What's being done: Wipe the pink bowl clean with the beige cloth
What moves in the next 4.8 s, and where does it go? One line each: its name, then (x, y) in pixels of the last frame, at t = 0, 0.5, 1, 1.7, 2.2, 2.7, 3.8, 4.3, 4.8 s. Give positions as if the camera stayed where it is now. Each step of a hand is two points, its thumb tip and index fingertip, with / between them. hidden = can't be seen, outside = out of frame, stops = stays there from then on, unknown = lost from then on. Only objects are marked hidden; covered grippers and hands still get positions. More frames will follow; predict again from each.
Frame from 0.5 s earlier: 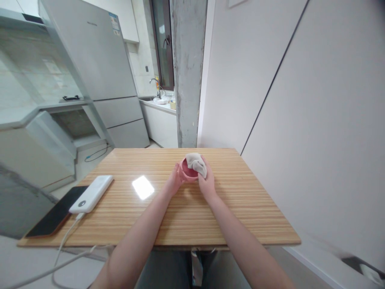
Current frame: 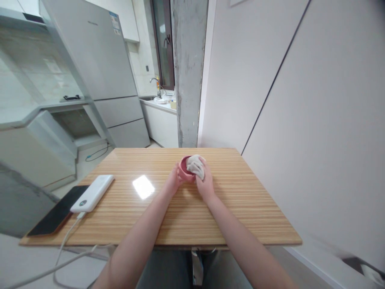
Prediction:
pink bowl: (188, 169) (187, 169) (187, 167) (190, 181) (188, 182) (192, 182) (188, 179) (189, 179) (181, 167)
left hand: (179, 163)/(188, 164) (181, 163)/(186, 161) (174, 161)/(186, 162) (186, 168)/(191, 169) (185, 167)/(192, 170) (185, 167)/(193, 169) (185, 167)/(186, 163) (186, 166)/(187, 163) (173, 162)/(174, 162)

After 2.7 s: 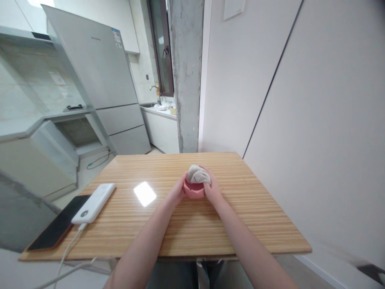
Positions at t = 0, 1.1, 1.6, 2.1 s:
pink bowl: (194, 188) (191, 184) (191, 184) (183, 173)
left hand: (187, 172)/(195, 174) (187, 172)/(188, 168) (188, 171)/(189, 168) (175, 168)/(176, 167)

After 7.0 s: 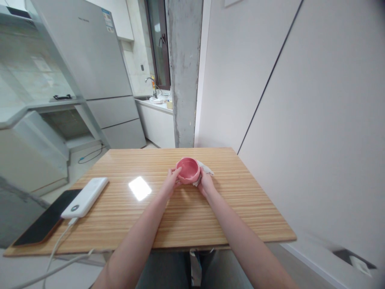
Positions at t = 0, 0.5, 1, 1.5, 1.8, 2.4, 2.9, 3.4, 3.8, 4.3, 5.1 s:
pink bowl: (188, 171) (181, 170) (181, 171) (164, 163) (179, 167) (230, 167) (233, 169) stops
beige cloth: (203, 170) (196, 174) (197, 175) (186, 178) (188, 187) (188, 187) (189, 184) (188, 184) (184, 186) (183, 182) (183, 182)
left hand: (183, 169)/(182, 168) (176, 166)/(175, 163) (174, 165)/(175, 163) (156, 163)/(162, 159) (171, 164)/(175, 161) (197, 193)/(195, 193) (194, 205)/(197, 194) (190, 196)/(192, 195) (167, 169)/(167, 170) (161, 178)/(160, 172) (158, 180)/(156, 178)
right hand: (198, 165)/(194, 165) (193, 167)/(190, 166) (193, 167)/(190, 166) (185, 177)/(184, 174) (194, 170)/(197, 163) (238, 165)/(237, 162) (242, 168)/(239, 166) (241, 163)/(241, 156) (195, 196)/(193, 189) (204, 183)/(205, 171) (209, 183)/(206, 180)

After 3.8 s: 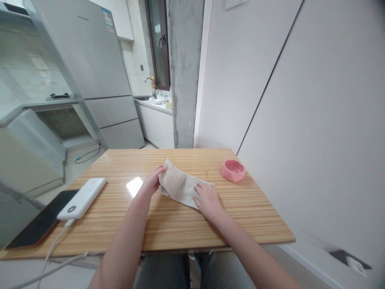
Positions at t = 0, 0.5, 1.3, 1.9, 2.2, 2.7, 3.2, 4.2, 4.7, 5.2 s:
beige cloth: (183, 187) (182, 183) (183, 183) (182, 183) (183, 183) (182, 186) (182, 184) (189, 176) (192, 182) (231, 199)
left hand: (167, 169)/(166, 170) (160, 179)/(159, 172) (157, 180)/(155, 179) (156, 178)/(154, 183) (159, 182)/(155, 184) (160, 183)/(155, 190) (158, 180)/(156, 180) (190, 183)/(197, 177) (204, 194)/(206, 191) (188, 179)/(187, 185)
right hand: (195, 197)/(193, 189) (204, 184)/(205, 171) (208, 184)/(205, 181) (208, 184)/(205, 183) (210, 184)/(206, 182) (210, 183)/(207, 183) (209, 185)/(208, 182) (196, 191)/(199, 178) (206, 179)/(202, 172) (233, 203)/(234, 193)

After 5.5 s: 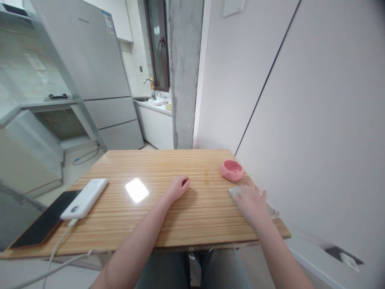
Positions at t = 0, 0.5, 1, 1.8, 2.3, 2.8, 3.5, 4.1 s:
pink bowl: (232, 170) (232, 170) (232, 170) (196, 167) (137, 178) stops
beige cloth: (253, 201) (254, 203) (254, 203) (254, 203) (254, 203) (254, 203) (225, 200) (131, 211)
left hand: (190, 181)/(187, 187) (184, 185)/(186, 184) (184, 187)/(187, 184) (185, 207)/(185, 212) unknown
right hand: (239, 195)/(238, 188) (184, 184)/(177, 179) (185, 184)/(178, 180) (193, 176)/(194, 176) (136, 186)/(138, 187) (142, 187)/(138, 179) (210, 199)/(209, 200) (189, 192)/(185, 191)

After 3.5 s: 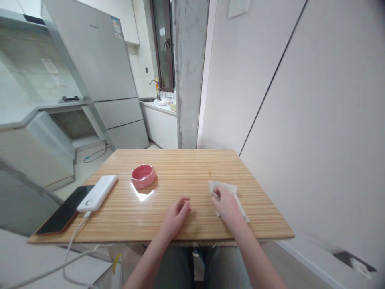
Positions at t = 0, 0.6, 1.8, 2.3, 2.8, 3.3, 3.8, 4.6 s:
pink bowl: (143, 176) (143, 176) (143, 176) (143, 176) (144, 175) (195, 176) (195, 178) (195, 180)
beige cloth: (227, 198) (138, 206) stops
left hand: (188, 202)/(190, 202) (128, 197)/(124, 187) (197, 185)/(201, 180) (179, 172)/(179, 166) (153, 176)/(150, 177) (199, 185)/(201, 184) (198, 186)/(198, 186) (127, 199)/(119, 199)
right hand: (213, 197)/(213, 198) (192, 190)/(189, 189) (197, 181)/(194, 179) (199, 174)/(195, 172) (206, 168)/(200, 169) (207, 166)/(204, 162) (201, 172)/(199, 168) (200, 170)/(197, 169)

